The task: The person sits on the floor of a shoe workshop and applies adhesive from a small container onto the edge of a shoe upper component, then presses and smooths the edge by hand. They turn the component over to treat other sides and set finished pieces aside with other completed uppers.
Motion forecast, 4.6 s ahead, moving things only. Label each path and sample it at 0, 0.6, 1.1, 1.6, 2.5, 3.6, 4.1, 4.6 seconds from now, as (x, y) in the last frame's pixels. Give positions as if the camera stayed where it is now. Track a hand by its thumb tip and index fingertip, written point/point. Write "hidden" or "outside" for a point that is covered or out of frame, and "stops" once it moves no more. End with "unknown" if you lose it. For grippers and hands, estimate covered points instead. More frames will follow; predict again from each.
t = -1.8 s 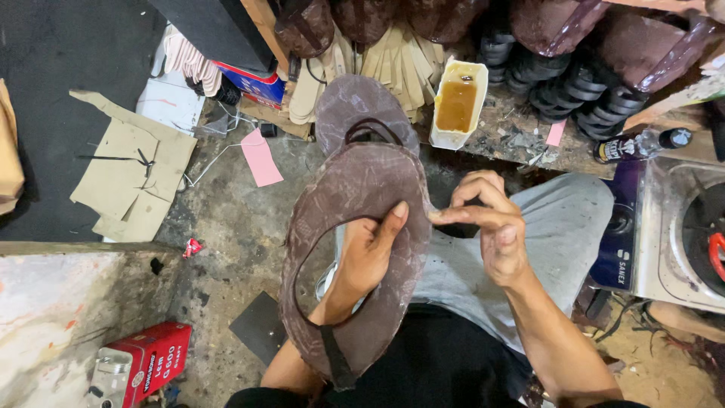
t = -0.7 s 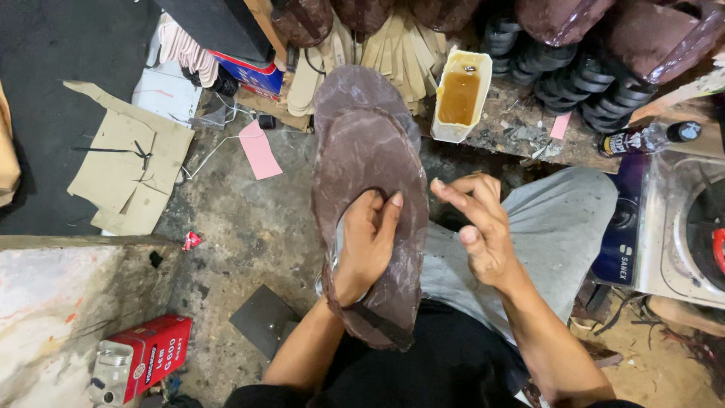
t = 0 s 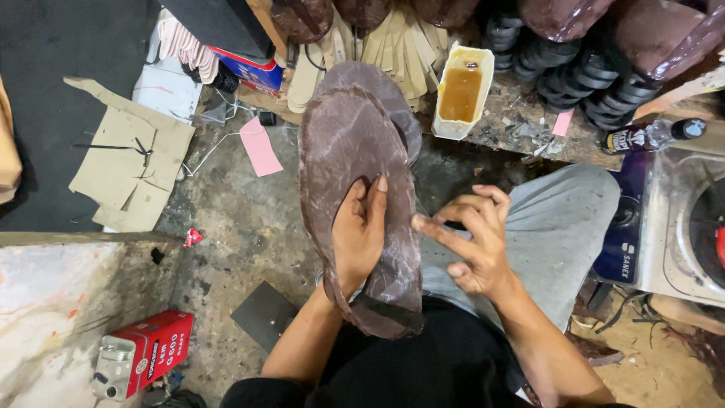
brown shoe upper: (360, 210) (360, 212) (357, 219) (348, 188) hidden outside outside outside
stack of brown shoe uppers: (365, 82) (365, 82) (365, 82) (365, 82) (383, 112) hidden (353, 110) (353, 110)
left hand: (385, 189)/(386, 188) (387, 190)/(384, 204) (400, 196)/(389, 211) (368, 173)/(361, 169) (344, 119)/(312, 92) unknown
right hand: (446, 268)/(419, 219) (463, 279)/(433, 227) (479, 218)/(447, 173) (473, 251)/(488, 166) outside outside outside outside

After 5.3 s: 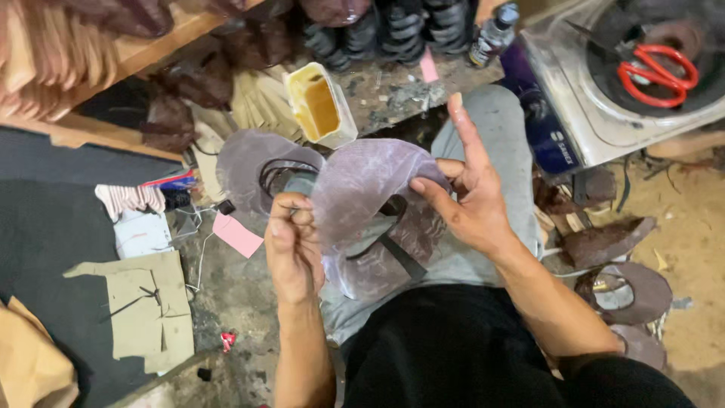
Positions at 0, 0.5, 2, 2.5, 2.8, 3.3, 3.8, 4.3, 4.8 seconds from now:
brown shoe upper: (376, 210) (313, 252) (296, 238) (312, 237) (320, 237) (340, 264) (328, 278) (336, 261) (299, 300)
left hand: (294, 216)/(307, 208) (354, 263)/(349, 237) (292, 233)/(293, 226) (289, 234)/(292, 216) (304, 231)/(308, 225) (324, 241)/(327, 227) (312, 234)/(308, 217) (305, 240)/(307, 230) (287, 242)/(289, 230)
right hand: (414, 182)/(460, 99) (317, 154)/(303, 112) (352, 236)/(325, 224) (348, 258)/(320, 232) (340, 260)/(324, 233) (341, 232)/(328, 176) (358, 213)/(317, 212) (346, 212)/(323, 223) (302, 149)/(324, 121)

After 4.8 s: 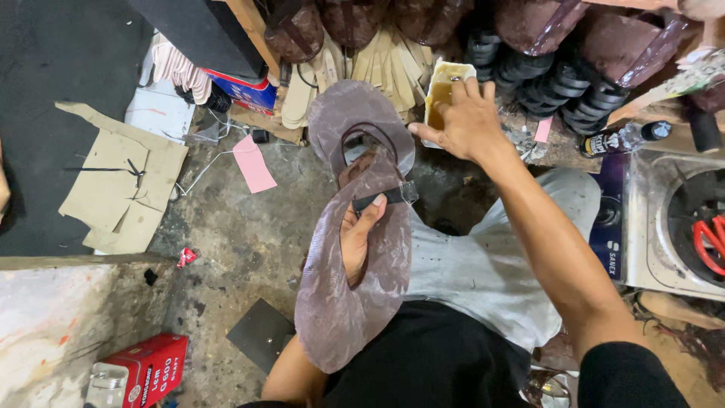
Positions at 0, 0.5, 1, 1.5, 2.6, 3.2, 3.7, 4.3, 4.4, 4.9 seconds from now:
brown shoe upper: (356, 261) (376, 269) (385, 267) (373, 277) (330, 254) (409, 226) (378, 215) (380, 262) (377, 256) (372, 255)
left hand: (377, 204)/(381, 194) (390, 203)/(398, 196) (387, 204)/(383, 186) (385, 196)/(381, 178) (351, 194)/(331, 165) (409, 221)/(389, 174) (380, 199)/(365, 174) (399, 210)/(409, 206) (399, 204)/(404, 206) (388, 202)/(399, 198)
right hand: (415, 132)/(445, 119) (490, 195)/(429, 181) (493, 221)/(431, 203) (470, 229)/(430, 187) (421, 124)/(457, 122) (500, 212)/(440, 179) (488, 240)/(431, 215) (427, 219)/(449, 163) (436, 210)/(440, 173) (454, 211)/(426, 192)

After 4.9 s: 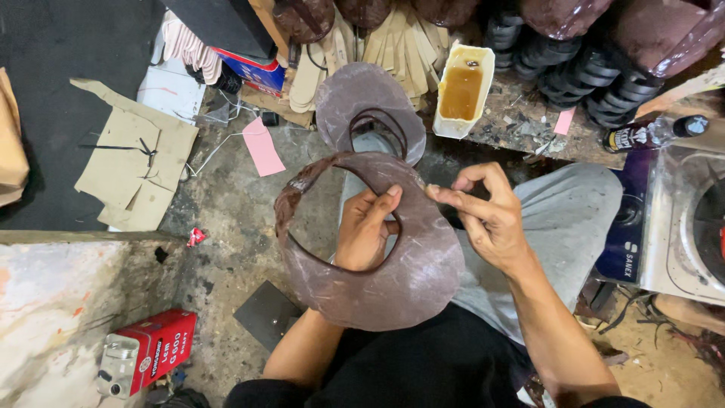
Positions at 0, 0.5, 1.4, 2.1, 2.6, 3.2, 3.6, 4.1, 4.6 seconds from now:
brown shoe upper: (374, 247) (372, 246) (343, 244) (378, 224) (388, 231) (357, 220) (363, 225) (343, 239) (356, 247)
left hand: (393, 193)/(405, 189) (390, 194)/(404, 189) (382, 239)/(385, 213) (415, 212)/(427, 200) (428, 218)/(443, 207) (394, 200)/(408, 190) (407, 202)/(425, 198) (370, 191)/(372, 164) (398, 213)/(410, 199)
right hand: (461, 205)/(432, 185) (463, 203)/(435, 184) (430, 129)/(456, 100) (542, 180)/(464, 170) (540, 187)/(448, 188) (550, 196)/(461, 192) (542, 199)/(455, 190) (475, 204)/(457, 176) (470, 196)/(443, 170)

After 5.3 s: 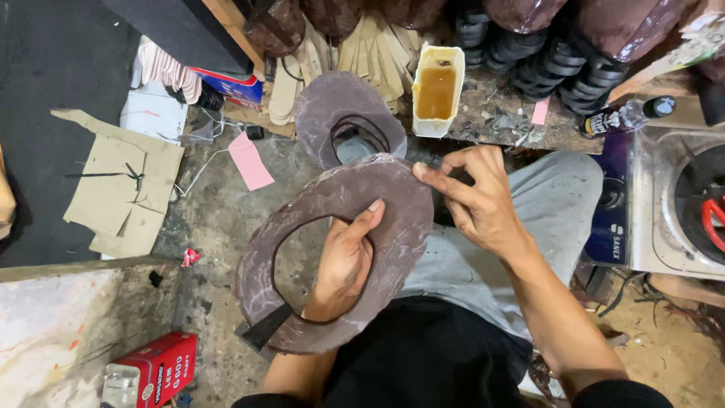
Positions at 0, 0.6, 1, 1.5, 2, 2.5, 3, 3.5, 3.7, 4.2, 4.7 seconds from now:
brown shoe upper: (338, 252) (322, 247) (314, 249) (343, 244) (339, 240) (344, 236) (346, 233) (338, 228) (329, 215) (327, 235) (360, 208)
left hand: (370, 208)/(377, 188) (349, 217)/(352, 202) (341, 215)/(346, 206) (377, 210)/(381, 187) (364, 205)/(365, 183) (368, 196)/(377, 184) (391, 212)/(390, 222) (385, 200)/(369, 225) (359, 198)/(361, 199) (374, 225)/(366, 197) (392, 202)/(381, 215)
right hand: (449, 195)/(421, 173) (428, 134)/(436, 103) (408, 115)/(441, 114) (506, 184)/(421, 178) (476, 221)/(421, 192) (414, 228)/(424, 163) (437, 201)/(417, 175) (439, 216)/(413, 197) (435, 206)/(414, 196) (406, 129)/(446, 115) (465, 226)/(420, 181)

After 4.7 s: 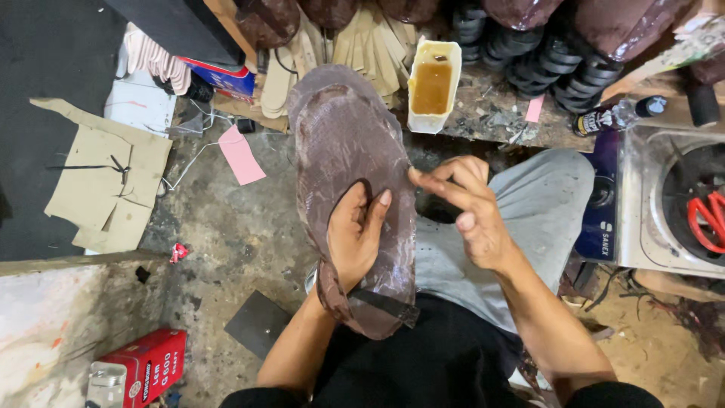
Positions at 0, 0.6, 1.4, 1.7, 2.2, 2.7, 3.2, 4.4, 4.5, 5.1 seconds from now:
brown shoe upper: (357, 204) (337, 195) (462, 148) outside outside (581, 368) (532, 279) hidden hidden hidden
stack of brown shoe uppers: (334, 82) (334, 82) (334, 82) (377, 123) (385, 141) (393, 148) (382, 156) (344, 166) (346, 156) (342, 139)
brown shoe upper: hidden hidden hidden hidden hidden hidden hidden (478, 167) (510, 163) (503, 183)
left hand: (389, 197)/(377, 211) (366, 185)/(355, 202) (364, 169)/(357, 140) (327, 153)/(284, 127) (336, 142)/(341, 140) (339, 141)/(349, 139) (317, 140)/(331, 141) (295, 184)/(314, 178) (290, 161)/(311, 159) (307, 155)/(284, 129)
right hand: (465, 222)/(418, 177) (454, 261)/(413, 222) (503, 221)/(598, 182) (670, 327)/outside outside (547, 383)/outside (501, 300)/(559, 304) (513, 207)/(623, 180) (543, 207)/(663, 188) (524, 207)/(617, 179)

